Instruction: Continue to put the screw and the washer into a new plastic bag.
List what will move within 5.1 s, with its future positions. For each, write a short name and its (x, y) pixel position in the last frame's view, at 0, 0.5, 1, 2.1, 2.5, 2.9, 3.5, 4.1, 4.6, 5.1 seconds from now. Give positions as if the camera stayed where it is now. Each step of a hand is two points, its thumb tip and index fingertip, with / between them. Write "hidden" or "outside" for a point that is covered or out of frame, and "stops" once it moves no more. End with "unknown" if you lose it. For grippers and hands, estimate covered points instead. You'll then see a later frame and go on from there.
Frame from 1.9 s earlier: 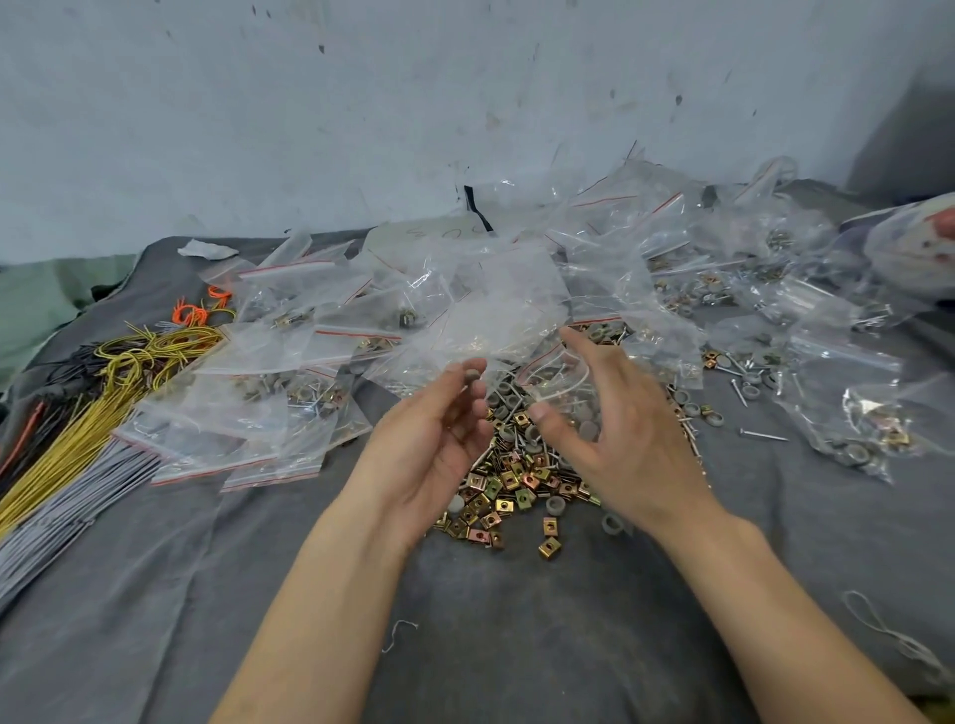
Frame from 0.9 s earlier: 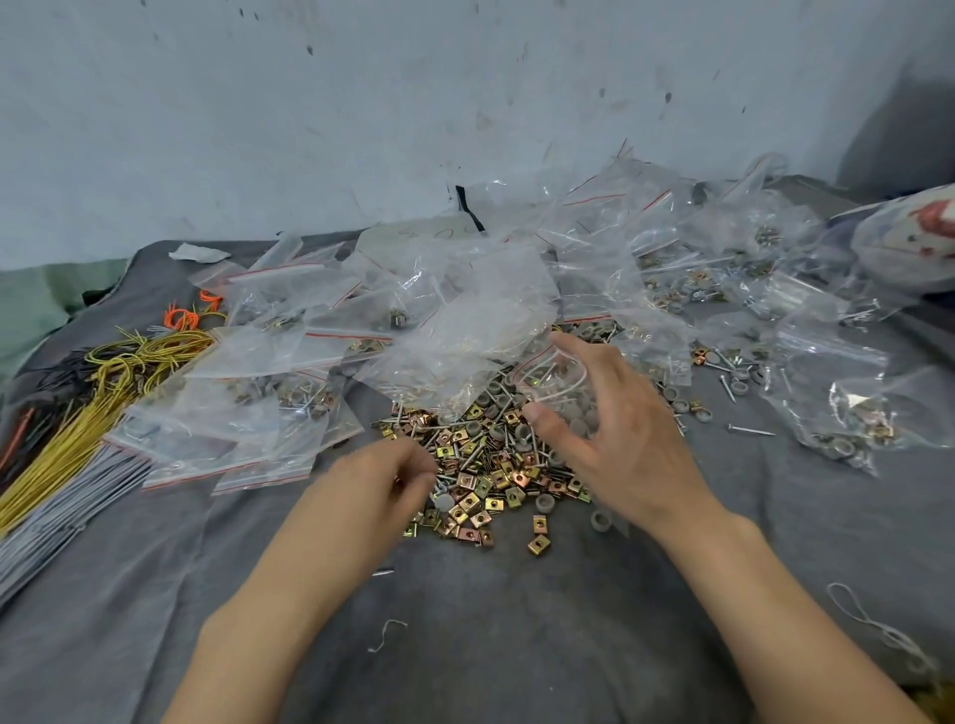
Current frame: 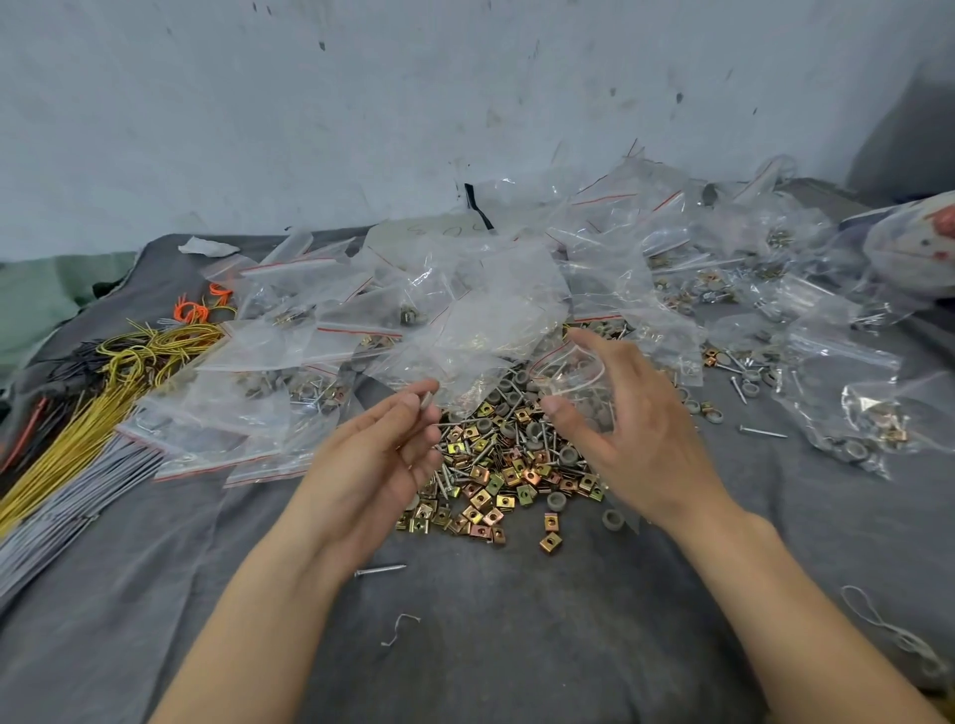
clear zip bag with red strip: (579, 390) (577, 393) (580, 392) (578, 390) (577, 390) (580, 389) (582, 394) (633, 381) (681, 373) (645, 377)
grey round washer: (425, 399) (497, 373) hidden hidden hidden hidden hidden hidden hidden hidden
grey round washer: hidden hidden hidden (432, 423) (462, 400) (471, 423) (548, 345) hidden hidden hidden
grey round washer: (613, 519) (613, 519) (613, 519) (613, 519) (613, 519) (613, 519) (613, 519) (613, 519) (568, 452) (522, 383)
left hand: (425, 404)/(444, 382) (487, 374)/(511, 354) (493, 320)/(501, 296) (425, 423)/(445, 417) (450, 413)/(469, 396) (474, 433)/(482, 411) (543, 347)/(562, 325) (565, 442)/(576, 434) (628, 500)/(623, 488) (520, 396)/(531, 369)
right hand: (550, 393)/(572, 330) (547, 394)/(569, 332) (552, 397)/(574, 332) (554, 398)/(572, 332) (550, 396)/(570, 332) (553, 396)/(573, 334) (555, 398)/(574, 333) (604, 372)/(626, 309) (650, 351)/(681, 293) (619, 369)/(644, 309)

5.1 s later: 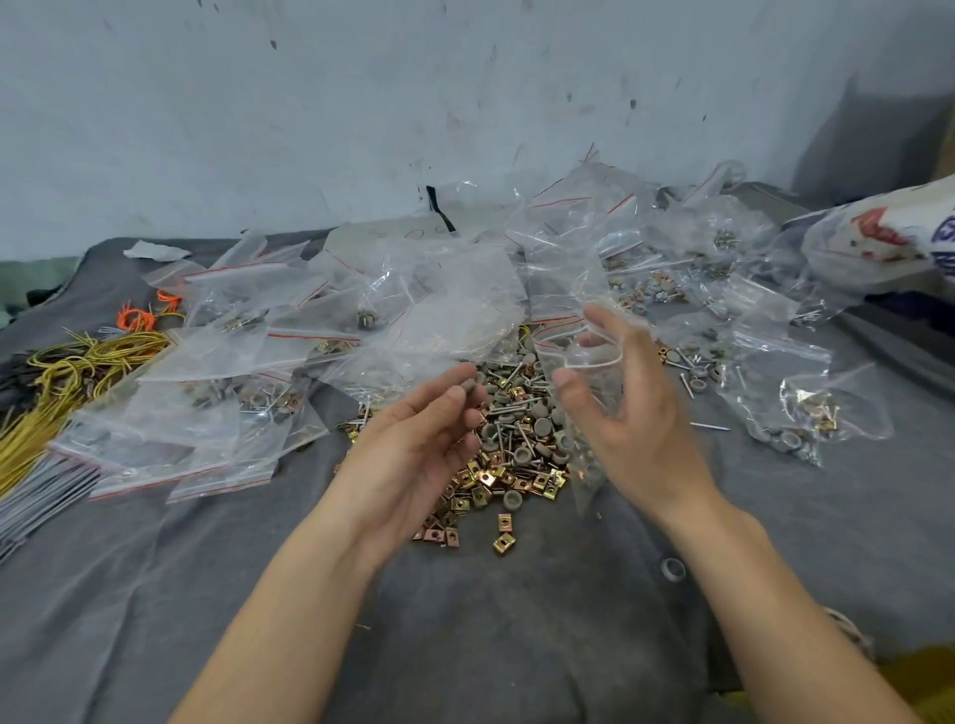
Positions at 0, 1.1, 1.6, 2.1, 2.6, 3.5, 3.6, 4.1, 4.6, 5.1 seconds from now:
clear zip bag with red strip: (588, 376) (550, 378) (556, 377) (556, 377) (546, 384) (611, 372) (627, 370) (650, 370) (633, 370) (625, 373)
grey round washer: (512, 500) (512, 500) (498, 451) (483, 399) (467, 344) hidden hidden hidden hidden hidden
left hand: (467, 398)/(479, 371) (483, 401)/(497, 386) (512, 488)/(546, 470) (510, 452)/(517, 447) (456, 343)/(469, 324) (500, 399)/(510, 380) (515, 410)/(524, 395) (537, 430)/(555, 402) (531, 434)/(552, 407) (537, 426)/(547, 402)
right hand: (562, 369)/(587, 310) (526, 382)/(551, 319) (531, 382)/(555, 318) (532, 382)/(555, 316) (520, 389)/(541, 325) (614, 337)/(630, 289) (629, 333)/(648, 285) (644, 330)/(676, 276) (623, 335)/(649, 286) (618, 334)/(646, 282)

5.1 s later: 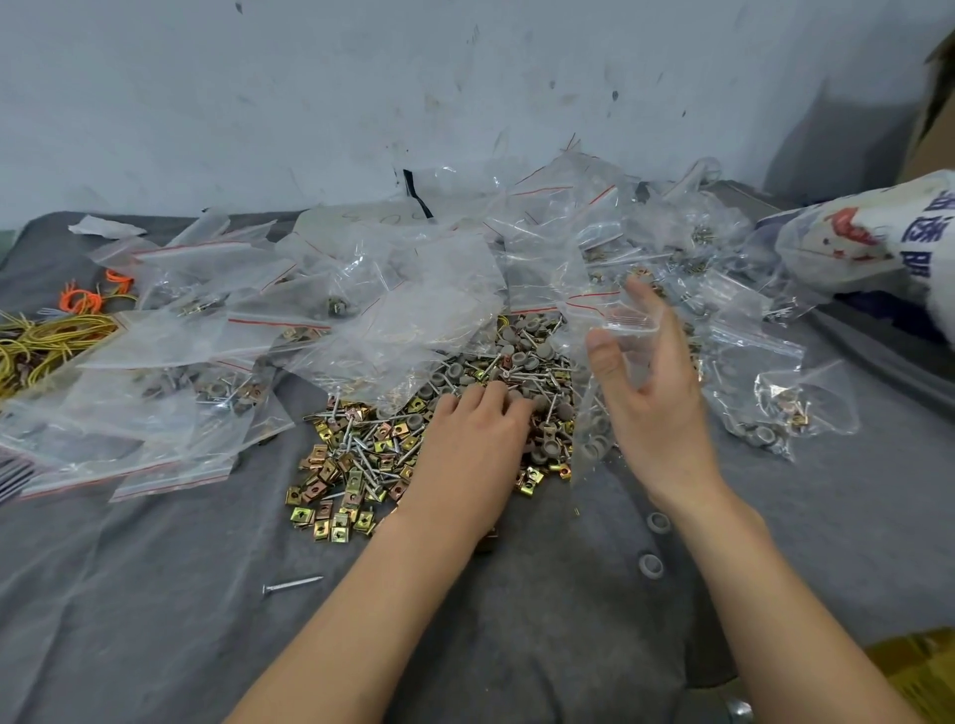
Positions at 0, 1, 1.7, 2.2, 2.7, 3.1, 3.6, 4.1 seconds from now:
clear zip bag with red strip: (607, 366) (580, 365) (564, 370) (626, 363) (655, 372) (655, 377) (634, 372) (584, 370)
left hand: (515, 420)/(526, 395) (485, 345)/(492, 312) (474, 294)/(482, 278) (490, 395)/(491, 372) (538, 478)/(514, 403) (507, 461)/(510, 429) (435, 411)/(440, 396) (418, 409)/(426, 399)
right hand: (602, 324)/(630, 272) (559, 350)/(585, 295) (540, 356)/(561, 294) (651, 291)/(612, 295) (705, 285)/(632, 284) (700, 289)/(632, 290) (657, 295)/(616, 304) (561, 339)/(553, 310)

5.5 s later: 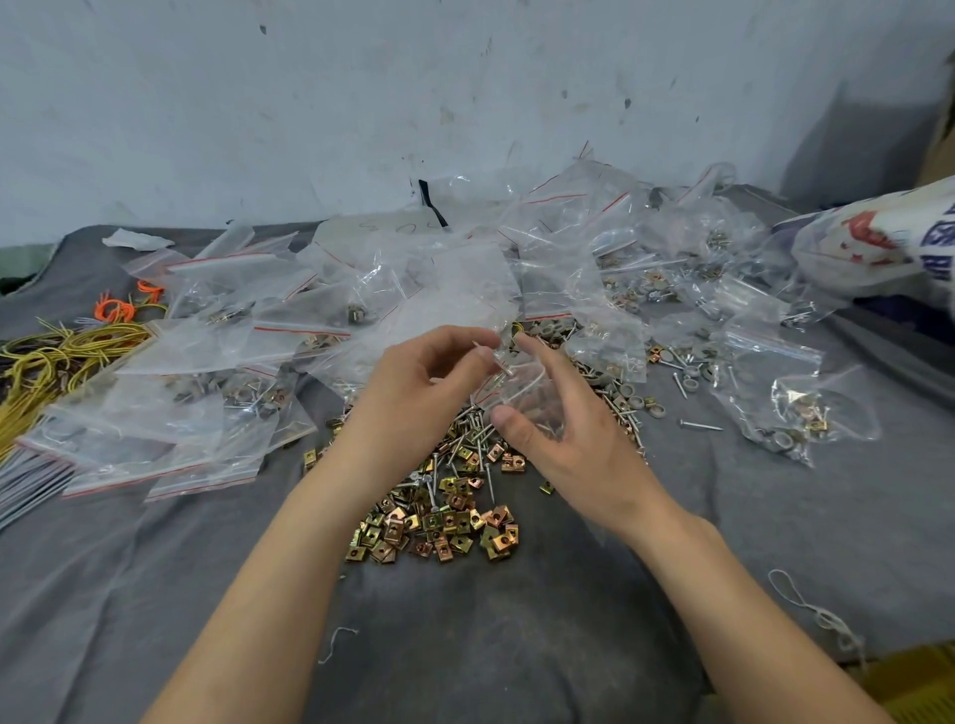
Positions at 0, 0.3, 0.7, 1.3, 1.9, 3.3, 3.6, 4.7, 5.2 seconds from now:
clear zip bag with red strip: (528, 399) (535, 396) (536, 396) (542, 394) (535, 396) (545, 390) (541, 389) (548, 387) (552, 385)
left hand: (485, 349)/(500, 338) (439, 342)/(459, 333) (460, 438)/(454, 429) (460, 400)/(459, 402) (516, 340)/(514, 328) (412, 384)/(424, 388) (420, 378)/(430, 358) (418, 419)/(428, 422) (410, 439)/(404, 427)
right hand: (493, 409)/(515, 329) (505, 400)/(522, 321) (507, 401)/(523, 323) (509, 400)/(526, 327) (494, 408)/(525, 324) (509, 398)/(542, 318) (507, 400)/(535, 321) (515, 395)/(544, 318) (524, 394)/(546, 316)

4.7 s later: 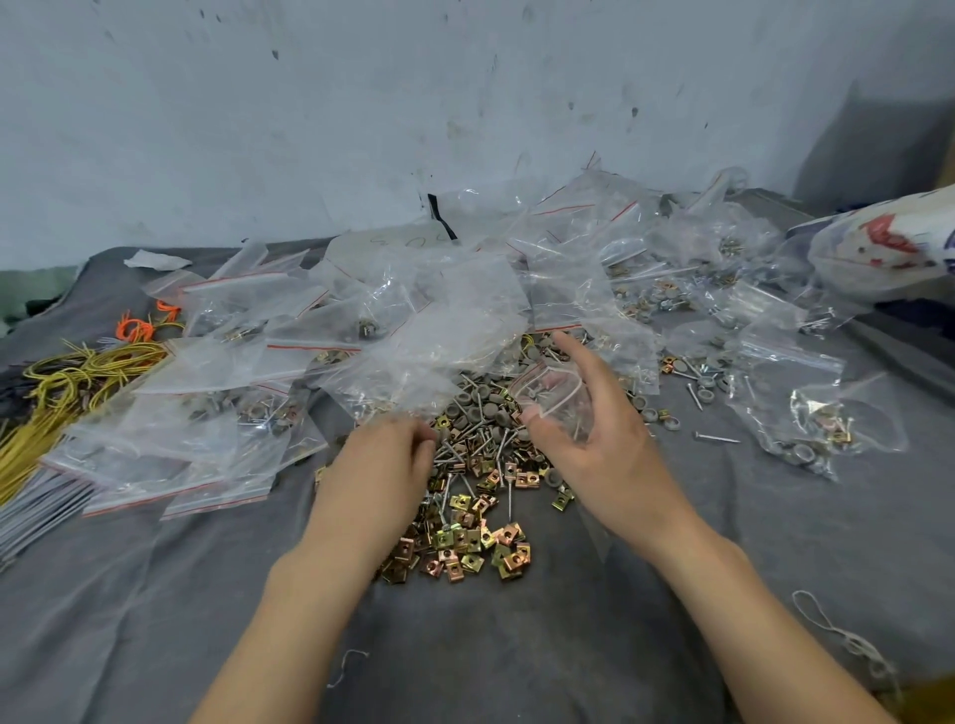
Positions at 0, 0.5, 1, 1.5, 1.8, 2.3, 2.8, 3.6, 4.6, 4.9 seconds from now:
silver screw: hidden hidden hidden (413, 365) (451, 359) (547, 333) hidden hidden hidden hidden
left hand: (428, 435)/(438, 438) (421, 455)/(414, 443) (439, 433)/(431, 439) (412, 382)/(439, 390) (430, 367)/(441, 352) (524, 346)/(541, 326) (472, 449)/(475, 439) (474, 438)/(465, 431) (459, 379)/(464, 357) (468, 363)/(476, 339)

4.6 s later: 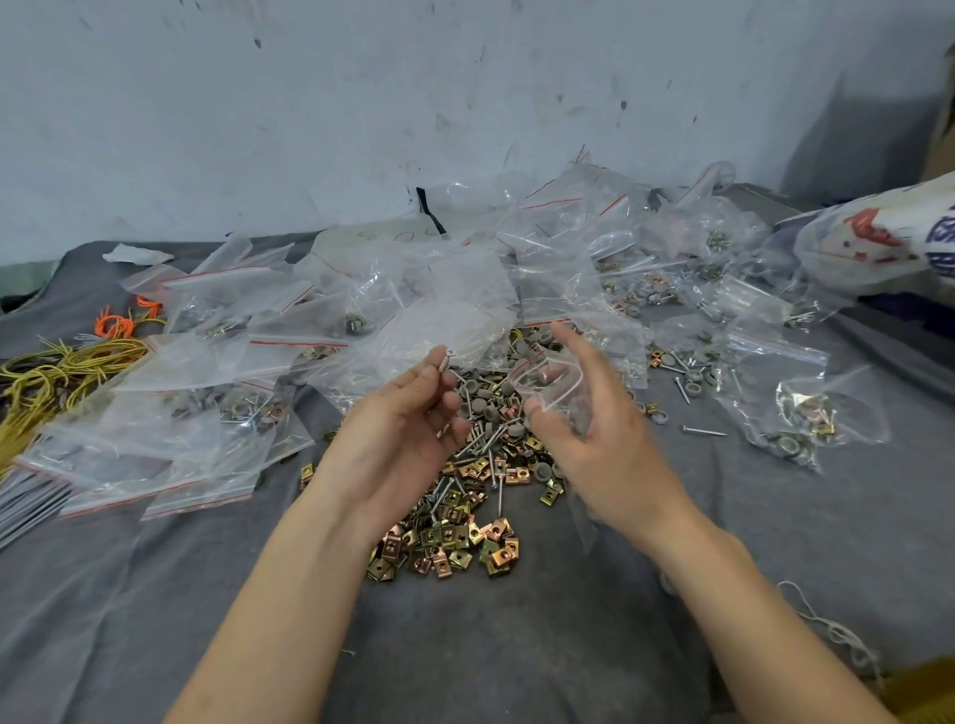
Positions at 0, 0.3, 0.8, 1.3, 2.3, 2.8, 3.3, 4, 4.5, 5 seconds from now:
clear zip bag with red strip: (554, 391) (553, 394) (557, 397) (557, 392) (560, 392) (555, 395) (562, 396) (579, 386) stops
silver screw: (445, 360) (453, 347) (514, 322) hidden hidden hidden hidden hidden hidden hidden
silver screw: hidden hidden hidden hidden (447, 356) (447, 390) hidden hidden hidden hidden
left hand: (446, 374)/(451, 352) (454, 358)/(461, 333) (505, 326)/(522, 314) (472, 431)/(474, 430) (448, 377)/(455, 379) (452, 362)/(459, 338) (501, 334)/(500, 296) (439, 473)/(441, 448) (505, 531)/(500, 508) (448, 466)/(442, 460)
right hand: (527, 401)/(551, 322) (527, 405)/(547, 326) (527, 406)/(548, 327) (532, 401)/(549, 325) (533, 401)/(557, 321) (530, 403)/(551, 322) (532, 401)/(564, 321) (547, 393)/(576, 311) stops

